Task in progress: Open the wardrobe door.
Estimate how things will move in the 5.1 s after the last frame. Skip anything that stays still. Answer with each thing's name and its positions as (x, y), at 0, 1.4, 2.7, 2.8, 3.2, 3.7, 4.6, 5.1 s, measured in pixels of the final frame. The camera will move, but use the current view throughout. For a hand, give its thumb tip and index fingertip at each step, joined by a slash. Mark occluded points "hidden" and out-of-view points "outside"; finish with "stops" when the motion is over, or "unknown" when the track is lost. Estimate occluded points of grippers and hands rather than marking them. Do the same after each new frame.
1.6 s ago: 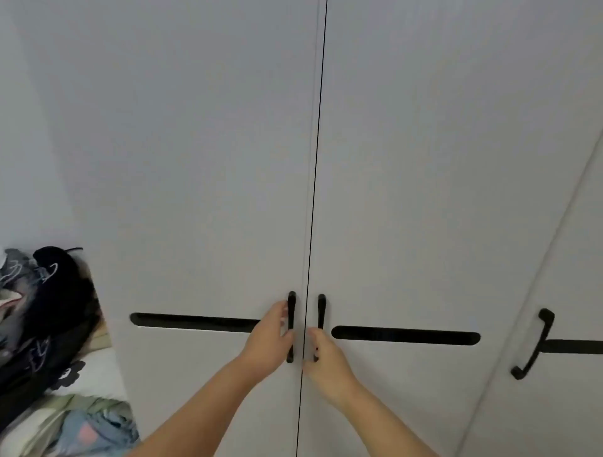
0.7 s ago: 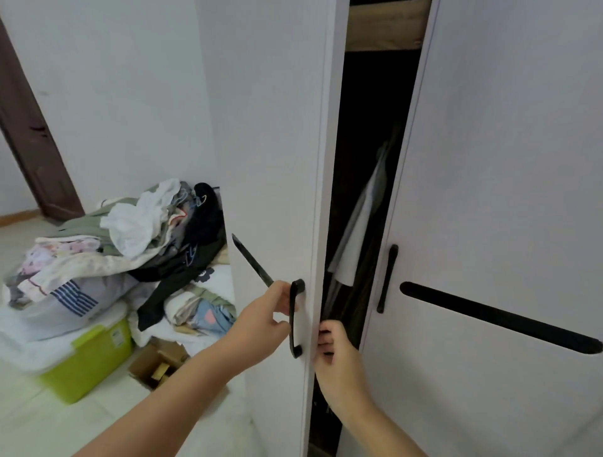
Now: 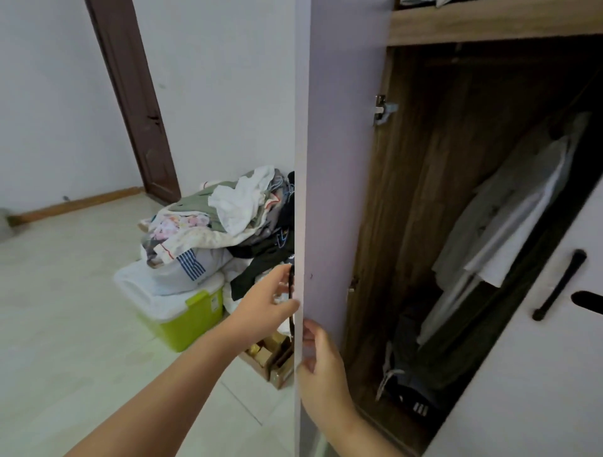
white wardrobe door with lilac inner face: (332, 207) (289, 211) (335, 263) stops
white wardrobe door with lilac inner face: (542, 358) (542, 358) outside outside outside outside hidden hidden
left hand: (298, 295)/(307, 263) (258, 302)/(244, 300) (531, 268)/(554, 264) (531, 272)/(558, 272) (556, 323)/outside outside outside outside
right hand: (293, 355)/(295, 317) (334, 337)/(322, 328) (541, 306)/(543, 288) (542, 311)/(545, 295) (571, 365)/(583, 363) outside unknown

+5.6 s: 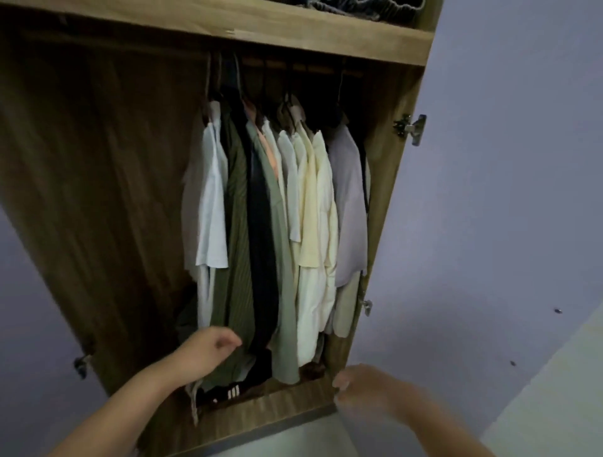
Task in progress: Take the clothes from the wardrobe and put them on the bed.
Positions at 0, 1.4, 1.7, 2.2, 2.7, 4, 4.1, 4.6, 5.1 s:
white printed T-shirt on pink hanger: (204, 207) (186, 229) (192, 200) (219, 223) (270, 312) outside outside hidden hidden
left hand: (233, 346)/(245, 347) (170, 169)/(177, 145) (170, 147)/(173, 112) (170, 164)/(173, 141) (210, 202)/(212, 172) outside unknown
right hand: (336, 391)/(338, 395) (165, 140)/(169, 126) (179, 123)/(175, 107) (220, 172)/(205, 153) (311, 272)/(288, 245) unknown

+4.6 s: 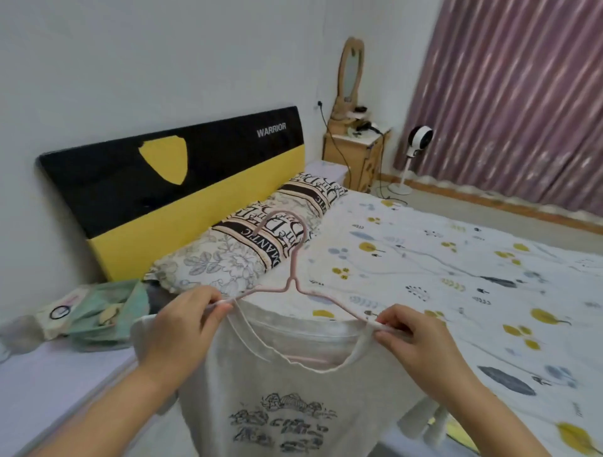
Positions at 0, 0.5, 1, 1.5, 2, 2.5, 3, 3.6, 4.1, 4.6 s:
white printed T-shirt on pink hanger: (287, 405) (400, 373) (393, 320) (382, 346) (368, 358) (368, 358) (368, 358) (368, 358) hidden hidden
left hand: (233, 299)/(220, 309) (373, 282)/(358, 288) (377, 249)/(370, 250) (370, 303)/(364, 290) (373, 308)/(362, 298) (378, 296)/(374, 298) (362, 286)/(355, 285) (234, 365)/(225, 360) outside unknown
right hand: (372, 334)/(375, 333) (477, 331)/(477, 328) (449, 275)/(445, 277) (426, 301)/(425, 301) (404, 323)/(414, 320) (421, 301)/(416, 302) (422, 303)/(416, 302) (312, 323)/(303, 318) outside outside

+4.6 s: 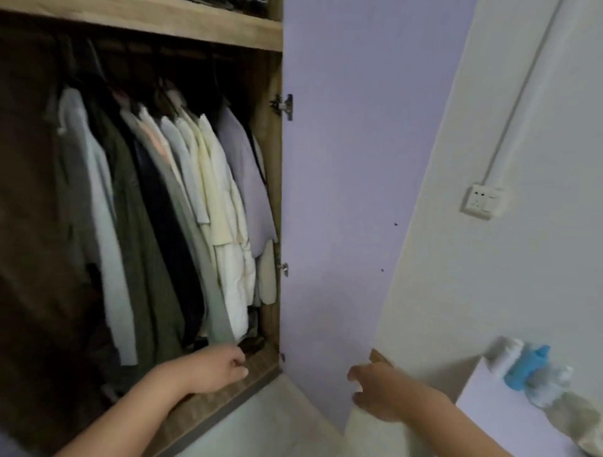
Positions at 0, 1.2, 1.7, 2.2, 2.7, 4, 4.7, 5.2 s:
pale green zip jacket on black hanger: (94, 221) (66, 182) (27, 166) (39, 178) (131, 247) outside hidden hidden
left hand: (252, 365)/(249, 365) (90, 186)/(96, 187) (31, 173)/(41, 176) (29, 157)/(36, 160) (84, 158)/(87, 178) outside/(580, 356) unknown
right hand: (352, 386)/(345, 368) (91, 131)/(90, 119) (41, 122)/(26, 87) (84, 158)/(43, 124) (195, 219)/(154, 199) outside unknown

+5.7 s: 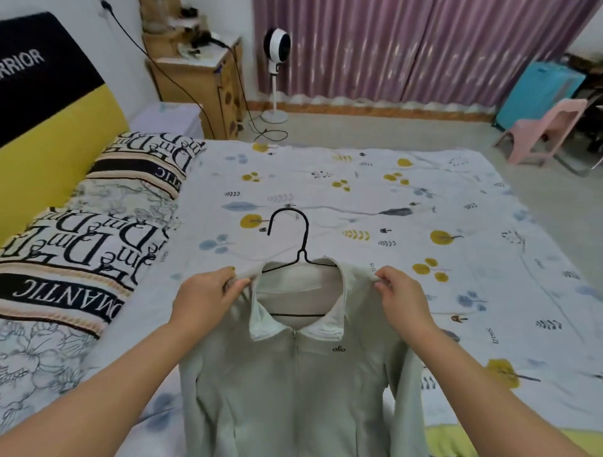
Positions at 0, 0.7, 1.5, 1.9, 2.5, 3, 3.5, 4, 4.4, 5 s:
pale green zip jacket on black hanger: (300, 386) (291, 375) stops
left hand: (248, 279)/(224, 295) (269, 324)/(259, 306) (262, 310)/(262, 307) (244, 335)/(241, 331) outside unknown
right hand: (379, 280)/(375, 286) (329, 295)/(335, 280) (326, 315)/(325, 313) (336, 323)/(332, 317) (229, 418)/(221, 396) unknown

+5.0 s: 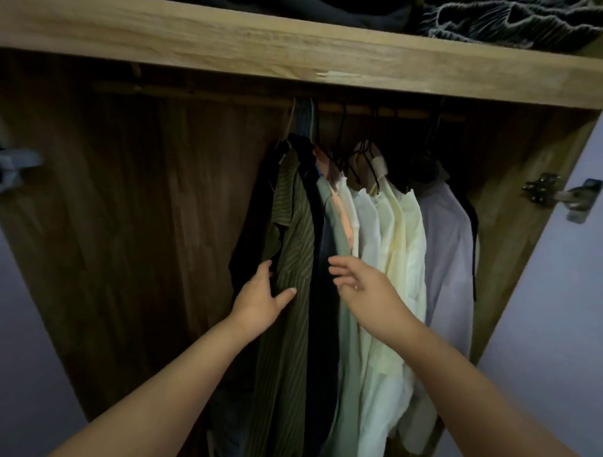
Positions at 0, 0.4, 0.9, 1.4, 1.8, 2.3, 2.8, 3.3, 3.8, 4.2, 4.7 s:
dark green striped shirt on pink hanger: (285, 302) (264, 298) (255, 273) (290, 287) (311, 326) (321, 408) outside hidden hidden hidden hidden
left hand: (295, 287)/(273, 259) (237, 295)/(246, 297) (204, 257)/(205, 266) (201, 224)/(211, 224) (214, 207)/(203, 180) (265, 257)/(257, 277) outside unknown
right hand: (339, 281)/(323, 257) (282, 220)/(286, 204) (242, 185)/(251, 150) (301, 215)/(282, 160) (382, 301)/(324, 252) outside/(405, 402) unknown

